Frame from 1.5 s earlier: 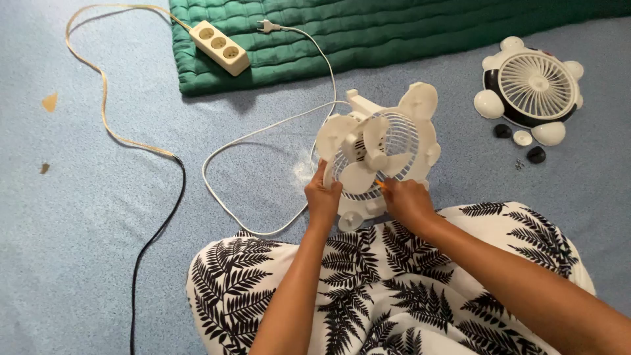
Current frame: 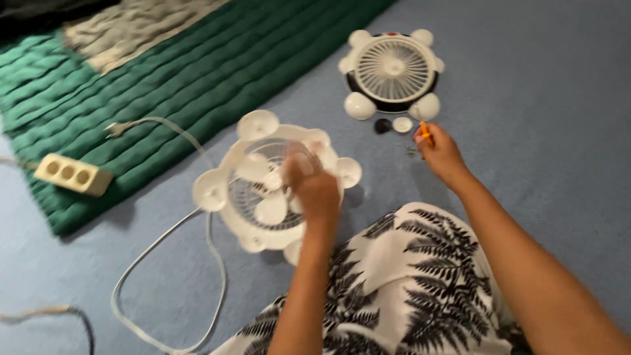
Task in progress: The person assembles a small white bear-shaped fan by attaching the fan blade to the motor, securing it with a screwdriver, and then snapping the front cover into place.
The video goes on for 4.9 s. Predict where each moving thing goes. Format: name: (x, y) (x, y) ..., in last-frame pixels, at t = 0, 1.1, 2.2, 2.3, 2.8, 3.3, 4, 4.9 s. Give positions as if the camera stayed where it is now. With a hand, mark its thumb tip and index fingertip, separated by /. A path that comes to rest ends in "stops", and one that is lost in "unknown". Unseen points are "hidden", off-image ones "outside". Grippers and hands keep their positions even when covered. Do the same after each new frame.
white fan body with blades: (274, 184) (274, 184) (260, 181) (263, 182) (263, 187) (271, 183) (267, 187) (268, 189)
orange-handled screwdriver: (424, 129) (422, 128) (310, 156) (308, 156) (303, 176) (301, 193) (306, 200) (308, 201)
left hand: (331, 170)/(311, 150) (366, 135)/(365, 114) (293, 223)/(278, 220) (282, 227)/(273, 226) (288, 221)/(292, 203) (283, 222)/(287, 216) (268, 223)/(273, 216) (272, 222)/(278, 222)
right hand: (417, 138)/(417, 138) (412, 133)/(417, 129) (306, 168)/(309, 163) (304, 169)/(307, 164) (306, 189)/(301, 182) (311, 200)/(309, 195) (315, 205)/(315, 200) (317, 212)/(314, 206)

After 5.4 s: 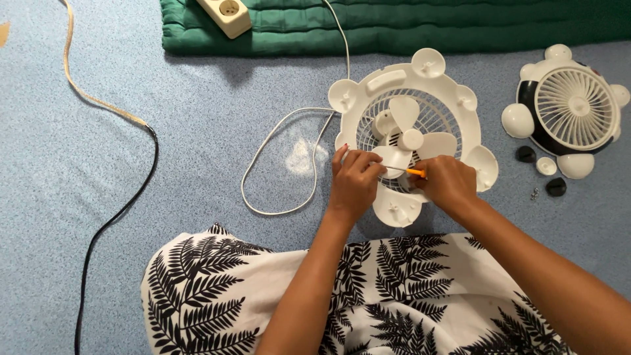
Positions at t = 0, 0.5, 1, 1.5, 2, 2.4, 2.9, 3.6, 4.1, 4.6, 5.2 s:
white fan body with blades: (410, 139) (410, 139) (412, 138) (413, 137) (412, 138) (412, 139) (405, 137) (514, 186) (478, 98) (374, 119) (407, 133)
orange-handled screwdriver: (412, 172) (412, 171) (414, 171) (466, 175) (436, 180) (432, 180) (532, 137) (399, 172) (427, 169) (515, 141) (440, 130)
left hand: (376, 170)/(382, 173) (374, 169)/(381, 173) (375, 169)/(382, 172) (361, 157)/(376, 145) (353, 154)/(328, 126) (352, 153)/(330, 125) (342, 140)/(347, 142) (487, 241)/(518, 228) (441, 147)/(435, 107) (313, 122)/(316, 116) (429, 167)/(435, 160)
right hand: (414, 186)/(414, 178) (413, 188)/(414, 180) (417, 185)/(415, 173) (474, 189)/(460, 168) (451, 186)/(442, 180) (449, 187)/(437, 179) (522, 156)/(520, 152) (408, 174)/(405, 174) (427, 163)/(424, 161) (517, 145)/(504, 137) (458, 142)/(422, 139)

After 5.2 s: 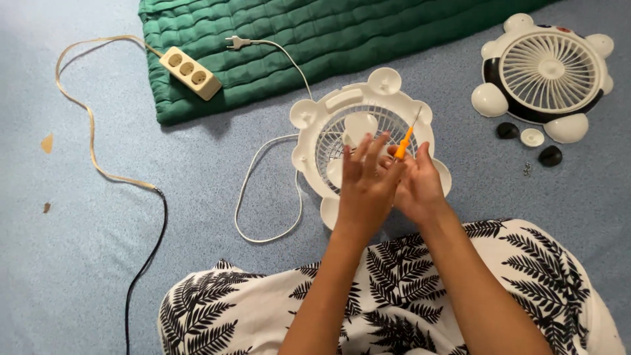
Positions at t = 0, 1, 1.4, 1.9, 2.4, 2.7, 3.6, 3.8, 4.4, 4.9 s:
orange-handled screwdriver: (406, 139) (412, 142) (400, 157) (379, 191) (378, 193) (379, 195) (381, 195) (380, 188) (395, 182) (396, 176)
left hand: (393, 178)/(396, 171) (380, 164)/(380, 159) (356, 173)/(352, 156) (301, 184)/(290, 171) (298, 185)/(288, 172) (297, 186)/(288, 174) (292, 186)/(284, 174) (292, 186)/(284, 174) (332, 176)/(307, 165) (332, 177)/(313, 166)
right hand: (428, 146)/(391, 152) (391, 163)/(388, 163) (386, 176)/(386, 173) (388, 196)/(389, 189) (387, 198)/(391, 192) (388, 198)/(391, 191) (390, 199)/(392, 191) (391, 196)/(395, 186) (408, 186)/(404, 172) (408, 180)/(408, 170)

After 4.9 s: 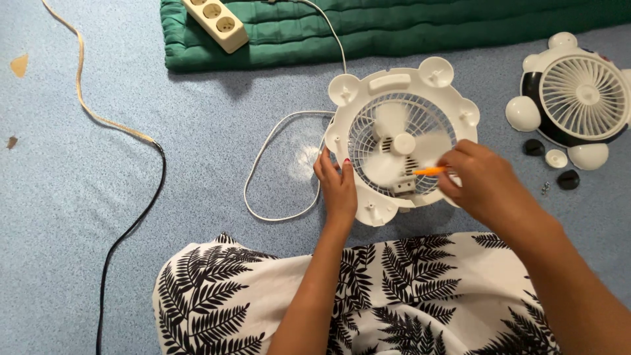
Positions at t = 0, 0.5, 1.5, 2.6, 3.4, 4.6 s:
orange-handled screwdriver: (427, 172) (428, 174) (406, 185) hidden hidden hidden
left hand: (346, 161)/(325, 146) (345, 161)/(325, 145) (383, 170)/(387, 153) (408, 175)/(405, 163) (407, 175)/(397, 161) (401, 168)/(400, 162)
right hand: (440, 178)/(440, 167) (439, 176)/(440, 171) (423, 178)/(414, 167) (402, 163)/(420, 166) (408, 177)/(411, 165) (406, 167)/(408, 157)

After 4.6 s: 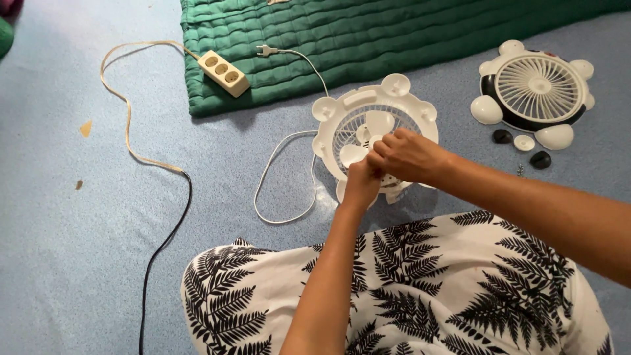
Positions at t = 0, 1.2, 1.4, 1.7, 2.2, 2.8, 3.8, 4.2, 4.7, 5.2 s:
left hand: (384, 168)/(382, 163) (393, 190)/(381, 187) (392, 192)/(381, 189) (391, 192)/(381, 188) (392, 193)/(381, 190) stops
right hand: (384, 164)/(384, 155) (421, 173)/(420, 173) (415, 173)/(417, 171) (405, 159)/(408, 156) (411, 175)/(414, 169) (407, 179)/(412, 170) (409, 171)/(411, 166) (406, 172)/(407, 166) (405, 183)/(407, 180) (390, 174)/(390, 169)

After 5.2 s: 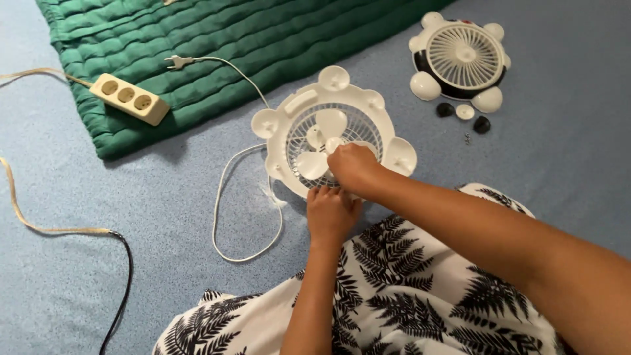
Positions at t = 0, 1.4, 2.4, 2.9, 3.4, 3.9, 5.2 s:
white fan body with blades: (332, 144) (321, 149) (313, 157) (313, 157) (313, 157) (313, 157) (308, 158)
orange-handled screwdriver: hidden hidden (433, 142) (432, 145) (437, 144) (443, 144) (449, 152)
left hand: (357, 197)/(346, 198) (347, 184)/(335, 190) (433, 154)/(428, 143) (417, 157)/(415, 147) (413, 163)/(418, 147) (436, 155)/(442, 138) (330, 202)/(331, 194)
right hand: (347, 175)/(345, 170) (359, 173)/(368, 173) (429, 158)/(431, 143) (425, 156)/(433, 146) (428, 156)/(434, 149) (432, 153)/(440, 148) (444, 158)/(452, 155)

